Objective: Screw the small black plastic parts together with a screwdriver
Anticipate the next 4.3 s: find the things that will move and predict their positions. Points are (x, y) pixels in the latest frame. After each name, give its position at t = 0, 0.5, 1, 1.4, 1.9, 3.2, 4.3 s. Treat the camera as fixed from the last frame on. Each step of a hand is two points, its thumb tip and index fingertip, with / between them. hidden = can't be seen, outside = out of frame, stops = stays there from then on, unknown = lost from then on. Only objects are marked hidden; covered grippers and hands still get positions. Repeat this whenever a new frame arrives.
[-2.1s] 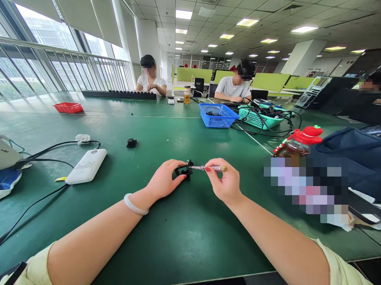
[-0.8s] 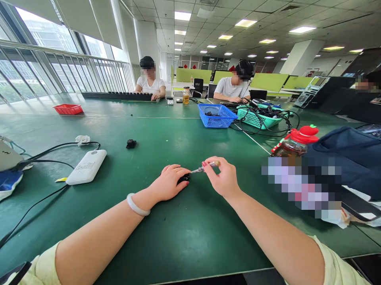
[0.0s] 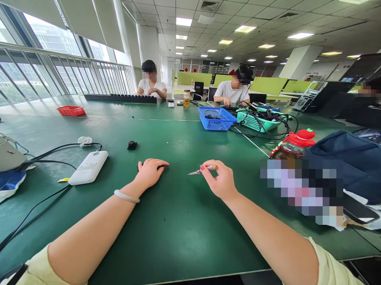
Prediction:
black plastic housing with square base: (160, 167) (124, 156) (125, 156) (123, 159) (121, 162) stops
small black plastic insert with metal contacts: hidden hidden hidden (126, 150) (118, 152) hidden hidden
left hand: (163, 166)/(168, 166) (130, 155)/(125, 153) (130, 157)/(125, 155) (129, 152)/(128, 147) (119, 151)/(119, 150) (113, 155)/(116, 154) (116, 155)/(119, 151)

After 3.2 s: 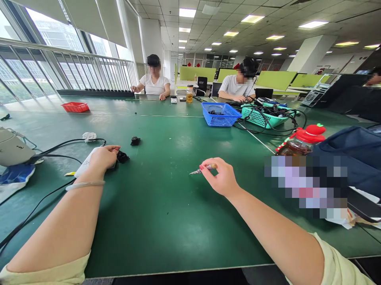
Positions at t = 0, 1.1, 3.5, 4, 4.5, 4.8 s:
black plastic housing with square base: (123, 158) (124, 158) hidden (176, 165) (190, 172) (191, 172)
right hand: (202, 166)/(201, 170) (202, 166)/(202, 170) (203, 164)/(203, 169) (205, 162)/(205, 167) (208, 162)/(208, 168) (209, 162)/(208, 167)

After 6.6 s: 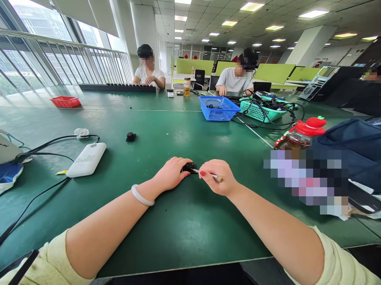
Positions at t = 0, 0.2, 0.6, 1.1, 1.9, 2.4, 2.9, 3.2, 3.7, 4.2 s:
small screwdriver with clear handle: (208, 175) (198, 190) (211, 168) (211, 168) (211, 170) (194, 193) (207, 169) (206, 172) (212, 160) (210, 160)
left hand: (189, 171)/(192, 163) (186, 171)/(192, 162) (188, 172)/(192, 163) (188, 172)/(192, 163) (188, 172)/(192, 163) (185, 171)/(191, 162) (188, 170)/(191, 162) (188, 169)/(191, 160) (186, 171)/(190, 159) (186, 170)/(189, 156)
right hand: (200, 171)/(205, 182) (184, 189)/(196, 190) (203, 161)/(205, 176) (205, 159)/(207, 176) (203, 162)/(206, 180) (182, 191)/(193, 191) (198, 165)/(200, 176) (196, 167)/(199, 177) (208, 151)/(208, 164) (207, 150)/(206, 163)

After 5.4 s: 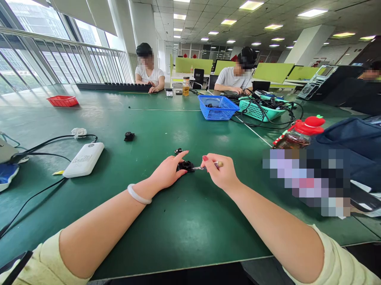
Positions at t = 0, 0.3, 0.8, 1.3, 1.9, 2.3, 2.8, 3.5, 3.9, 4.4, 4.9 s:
small screwdriver with clear handle: (208, 165) (202, 170) (211, 161) (207, 163) (213, 158) (212, 160) (210, 161) stops
black plastic housing with square base: (186, 167) (186, 167) (186, 162) (187, 164) (184, 157) hidden hidden (122, 152) stops
small black plastic insert with metal contacts: (178, 151) (178, 151) (178, 151) (178, 151) hidden hidden hidden (110, 143) (117, 146) hidden hidden
left hand: (185, 170)/(188, 152) (187, 171)/(189, 152) (184, 164)/(187, 149) (174, 159)/(173, 156) (189, 157)/(188, 157) (145, 151)/(146, 152) (128, 144)/(125, 144) (111, 144)/(115, 139) (115, 140)/(118, 141) (121, 144)/(121, 144) (122, 146)/(122, 145)
right hand: (204, 156)/(204, 172) (194, 164)/(200, 177) (213, 149)/(206, 163) (204, 153)/(203, 168) (211, 148)/(207, 163) (209, 150)/(207, 165) (207, 151)/(206, 166) stops

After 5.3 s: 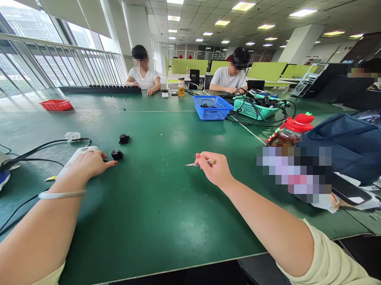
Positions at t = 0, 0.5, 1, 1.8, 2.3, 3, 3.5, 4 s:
small screwdriver with clear handle: (201, 163) (200, 164) (200, 163) (200, 163) (199, 164) (199, 164) (203, 167) (198, 175)
black plastic housing with square base: (117, 155) (117, 155) (117, 155) (118, 148) (119, 147) (120, 151) (174, 173) (179, 175)
left hand: (114, 161)/(104, 157) (110, 162)/(108, 154) (109, 147)/(105, 138) (122, 148)/(115, 142) (123, 147)/(115, 138) (129, 150)/(120, 140) (174, 176)/(176, 160) (179, 177)/(182, 170)
right hand: (197, 154)/(198, 169) (196, 154)/(198, 169) (196, 154)/(198, 169) (196, 155)/(198, 169) (195, 155)/(197, 169) (195, 155)/(198, 169) (199, 157)/(199, 173) (193, 168)/(198, 182)

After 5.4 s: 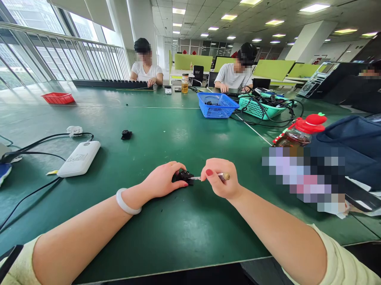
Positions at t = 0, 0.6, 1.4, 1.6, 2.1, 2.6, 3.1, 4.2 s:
small screwdriver with clear handle: (210, 177) (207, 184) (208, 170) (209, 170) (212, 172) (207, 193) (216, 178) (214, 182)
round black plastic cap: (126, 135) (126, 135) (126, 135) (126, 135) (126, 135) (126, 135) (131, 132) (178, 158)
left hand: (187, 183)/(185, 173) (187, 181)/(190, 173) (188, 182)/(188, 173) (189, 183)/(188, 174) (188, 184)/(189, 174) (177, 166)/(179, 157) (141, 143)/(131, 134) (180, 165)/(181, 158)
right hand: (207, 168)/(207, 185) (200, 183)/(203, 192) (209, 154)/(204, 175) (207, 156)/(205, 177) (210, 160)/(209, 181) (193, 197)/(204, 197) (210, 174)/(212, 186) (207, 179)/(209, 188)

